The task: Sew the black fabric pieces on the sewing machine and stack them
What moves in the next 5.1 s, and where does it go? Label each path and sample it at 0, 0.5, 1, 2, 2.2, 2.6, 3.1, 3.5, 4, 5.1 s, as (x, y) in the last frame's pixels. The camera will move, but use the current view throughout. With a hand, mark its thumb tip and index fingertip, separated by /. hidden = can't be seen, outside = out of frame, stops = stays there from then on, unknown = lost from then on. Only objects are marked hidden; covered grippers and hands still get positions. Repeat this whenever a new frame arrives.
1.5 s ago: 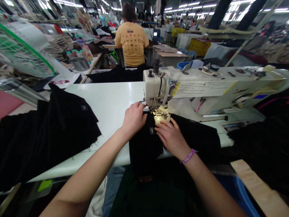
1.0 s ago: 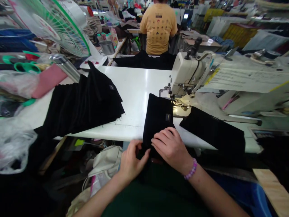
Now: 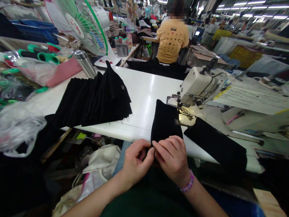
black fabric piece with small label: (166, 125) (168, 131) (169, 131) (169, 123) (169, 122) (170, 114) (171, 106) (174, 99) (174, 92) (158, 101)
left hand: (153, 147)/(153, 151) (150, 148)/(148, 153) (151, 149)/(148, 155) (182, 143)/(186, 131) (179, 141)/(183, 130) (180, 134)/(182, 127) (179, 129)/(180, 129) (178, 119)/(179, 119) (177, 110)/(177, 112) (151, 93)/(147, 91)
right hand: (157, 148)/(151, 144) (180, 150)/(180, 147) (182, 147)/(180, 154) (188, 151)/(182, 151) (185, 151)/(180, 153) (184, 140)/(180, 142) (180, 127)/(177, 127) (180, 120)/(177, 120) (183, 124)/(178, 121) (209, 136)/(210, 131)

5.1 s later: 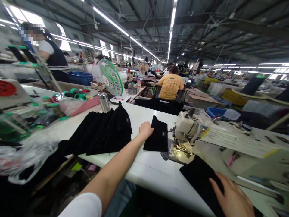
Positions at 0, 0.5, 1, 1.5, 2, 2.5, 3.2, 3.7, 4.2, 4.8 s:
black fabric piece with small label: (157, 136) (123, 122) (124, 122) (129, 129) stops
black fabric piece with small label: (208, 184) (208, 184) (208, 184) (216, 185) (210, 177) (201, 178) (191, 174) (204, 179) (214, 182) (209, 188)
left hand: (153, 127)/(150, 124) (126, 112)/(122, 108) (126, 110)/(122, 110) (123, 120)/(116, 118) (181, 169)/(178, 153) (183, 168)/(193, 162) (173, 168)/(189, 165) (183, 179)/(193, 167) (196, 165)/(208, 161) (193, 166)/(199, 163)

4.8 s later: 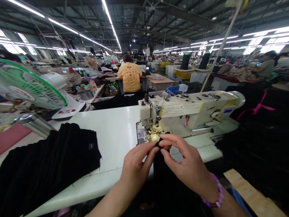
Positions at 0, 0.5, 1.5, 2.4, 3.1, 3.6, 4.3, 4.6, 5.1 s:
black fabric piece with small label: (162, 168) (154, 168) (153, 162) (155, 180) (148, 163) (152, 166) (154, 173) (154, 174) (144, 173)
left hand: (156, 150)/(159, 145) (146, 146)/(148, 152) (129, 135)/(128, 133) (114, 183)/(130, 178) (147, 143)/(144, 142) (148, 154)/(151, 153) (150, 151)/(153, 148) (149, 151)/(151, 151) (127, 145)/(124, 144)
right hand: (165, 150)/(161, 137) (153, 162)/(154, 153) (165, 135)/(164, 127) (175, 148)/(164, 142) (179, 152)/(162, 148) (155, 151)/(159, 149) (156, 148)/(153, 150) (157, 147)/(154, 149) (162, 156)/(166, 156)

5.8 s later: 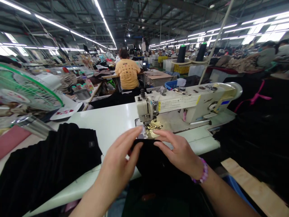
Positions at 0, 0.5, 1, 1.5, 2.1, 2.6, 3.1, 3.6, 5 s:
black fabric piece with small label: (151, 164) (149, 167) (144, 158) (143, 157) (143, 157) (140, 153) (139, 155) (137, 156) (142, 153)
left hand: (140, 143)/(144, 130) (146, 133)/(148, 137) (144, 129)/(144, 132) (144, 128)/(144, 131) (144, 127)/(144, 129) (126, 177)/(123, 176) (131, 190)/(130, 202) (130, 191)/(131, 200) (152, 179)/(152, 171)
right hand: (157, 143)/(152, 133) (153, 146)/(152, 143) (151, 145)/(148, 142) (150, 143)/(147, 140) (150, 142)/(147, 140) (148, 182)/(138, 174) (138, 185)/(131, 186) (137, 186)/(130, 187) (160, 165)/(161, 175)

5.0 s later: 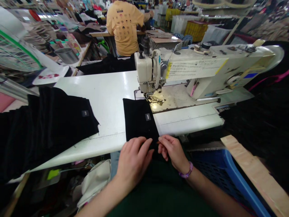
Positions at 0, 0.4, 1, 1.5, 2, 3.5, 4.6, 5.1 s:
black fabric piece with small label: (140, 125) (140, 125) (137, 121) (136, 110) (134, 102) (126, 97) (66, 125) (68, 125)
left hand: (149, 149)/(150, 142) (155, 144)/(157, 140) (153, 137)/(157, 129) (152, 127)/(154, 124) (149, 117)/(152, 117) (143, 114)/(140, 107) (56, 114)/(44, 109) (56, 114)/(33, 111)
right hand: (158, 138)/(158, 145) (162, 137)/(159, 143) (159, 141)/(154, 140) (155, 127)/(151, 127) (152, 116)/(148, 117) (151, 118)/(147, 114) (150, 123)/(148, 119) (151, 122)/(148, 118)

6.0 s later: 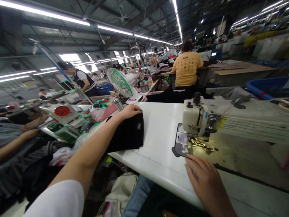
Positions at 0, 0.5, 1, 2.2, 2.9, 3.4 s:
black fabric piece with small label: (130, 131) (132, 144) (137, 158) (154, 159) (160, 157) (157, 161)
left hand: (142, 112)/(142, 113) (135, 112)/(134, 116) (124, 127)/(125, 129) (139, 146)/(146, 138) (147, 138)/(149, 138) (145, 139)/(147, 139)
right hand: (187, 165)/(185, 160) (143, 130)/(144, 134) (144, 142)/(146, 144) (178, 146)/(175, 142) (191, 144)/(189, 142) (182, 150)/(182, 146)

